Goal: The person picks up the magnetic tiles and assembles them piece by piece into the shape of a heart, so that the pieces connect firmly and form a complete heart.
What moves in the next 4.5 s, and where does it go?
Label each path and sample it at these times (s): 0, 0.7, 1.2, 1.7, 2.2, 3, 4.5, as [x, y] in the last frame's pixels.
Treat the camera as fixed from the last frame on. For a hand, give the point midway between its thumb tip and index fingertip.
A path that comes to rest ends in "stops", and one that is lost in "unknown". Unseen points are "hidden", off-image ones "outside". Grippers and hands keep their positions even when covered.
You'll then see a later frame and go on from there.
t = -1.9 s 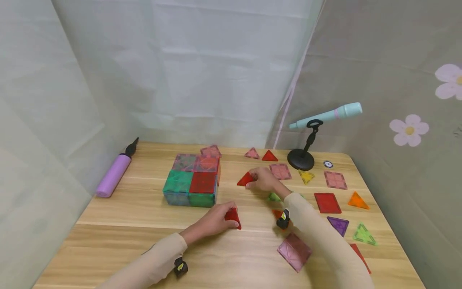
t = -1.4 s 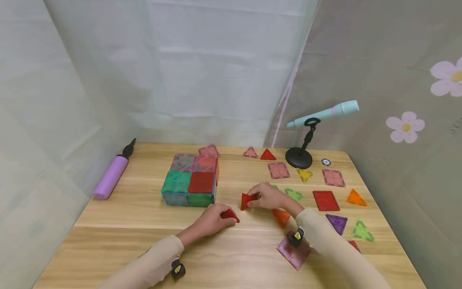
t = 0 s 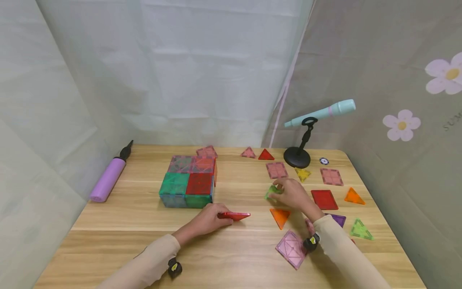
red triangle tile: [227, 216] [227, 216] [228, 216] [233, 219] [235, 213] [234, 202] [230, 195]
red triangle tile: [239, 216] [239, 216] [239, 215] [242, 211] [239, 205] [236, 193] [231, 186]
green triangle tile: [272, 192] [261, 202] [251, 215] [252, 202] [245, 193] [238, 183] [231, 176]
left hand: [225, 222] [225, 223] [226, 222] [228, 221] [230, 216] [228, 203] [223, 195]
right hand: [263, 192] [254, 204] [243, 218] [241, 206] [234, 192] [229, 179] [223, 171]

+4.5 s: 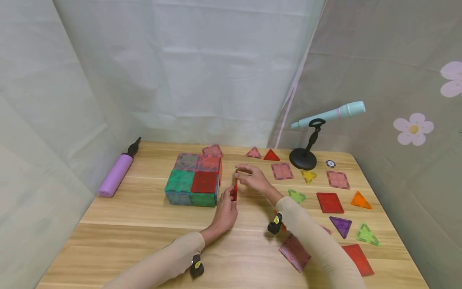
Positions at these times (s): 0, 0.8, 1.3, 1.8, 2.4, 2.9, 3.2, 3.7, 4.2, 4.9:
orange triangle tile: [279, 218] [279, 218] [279, 218] [285, 218] [259, 232] [242, 237] [239, 236] [238, 236] [236, 232] [237, 231]
pink triangle tile: [253, 153] [253, 153] [253, 153] [253, 153] [253, 153] [253, 153] [251, 164] [252, 169] [259, 181] [256, 220]
left hand: [227, 194] [227, 201] [247, 213] [275, 214] [251, 232] [235, 242] [233, 241] stops
right hand: [228, 171] [233, 170] [256, 174] [270, 174] [255, 161] [244, 161] [246, 171] [244, 171] [253, 182] [247, 221]

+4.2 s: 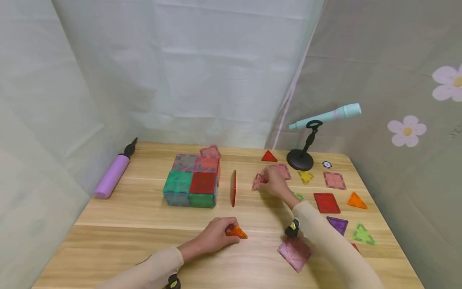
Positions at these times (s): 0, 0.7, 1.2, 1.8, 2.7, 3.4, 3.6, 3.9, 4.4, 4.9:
orange triangle tile: [238, 232] [237, 232] [234, 232] [233, 235] [232, 235] [231, 234] [231, 234] [231, 234] [238, 236] [247, 230]
pink triangle tile: [258, 181] [255, 220] [249, 232] [247, 237] [246, 237] [245, 236] [244, 236] [245, 235] [249, 229] [253, 220]
green triangle tile: [298, 197] [298, 197] [298, 197] [298, 197] [292, 199] [268, 229] [260, 238] [259, 237] [263, 224] [261, 210]
left hand: [231, 238] [230, 239] [233, 240] [233, 243] [233, 244] [231, 243] [231, 243] [231, 243] [233, 239] [242, 232]
right hand: [251, 182] [245, 222] [237, 234] [271, 203] [282, 203] [257, 233] [251, 241] [248, 240] [252, 225] [250, 207]

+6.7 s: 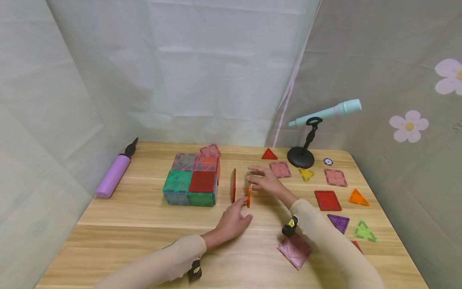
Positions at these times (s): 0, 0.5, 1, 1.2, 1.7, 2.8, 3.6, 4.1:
red triangle tile: [269, 155] [269, 155] [269, 155] [269, 155] [269, 155] [267, 154] [259, 166] [260, 167]
left hand: [242, 207] [242, 206] [242, 206] [241, 206] [242, 214] [245, 226] stops
right hand: [240, 172] [240, 171] [240, 170] [240, 171] [251, 171] [259, 156] [252, 169] [257, 169]

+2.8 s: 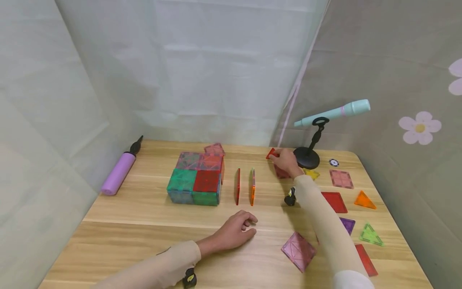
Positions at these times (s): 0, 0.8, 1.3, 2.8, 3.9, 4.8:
red triangle tile: [272, 154] [263, 166] [265, 167] [267, 180] [273, 204] [257, 229]
left hand: [249, 227] [249, 229] [248, 229] [249, 228] [259, 217] [246, 222]
right hand: [263, 155] [257, 168] [261, 169] [264, 181] [274, 199] [303, 172]

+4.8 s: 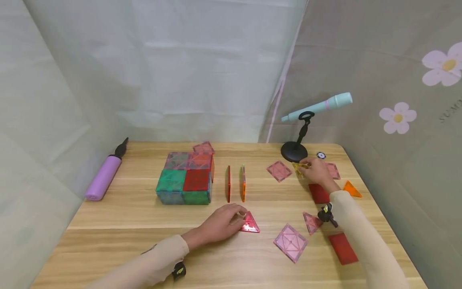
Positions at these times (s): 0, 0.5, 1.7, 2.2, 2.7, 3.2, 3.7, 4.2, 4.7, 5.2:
red triangle tile: [250, 225] [246, 227] [232, 226] [232, 226] [233, 225] [233, 225] [230, 224] stops
yellow triangle tile: [298, 168] [299, 167] [305, 169] [293, 183] [263, 208] [247, 219] [244, 222] stops
left hand: [239, 219] [241, 229] [228, 231] stops
right hand: [292, 166] [292, 167] [296, 169] [286, 184] [253, 210] [236, 223] [233, 227] [274, 214] [309, 213] [305, 220]

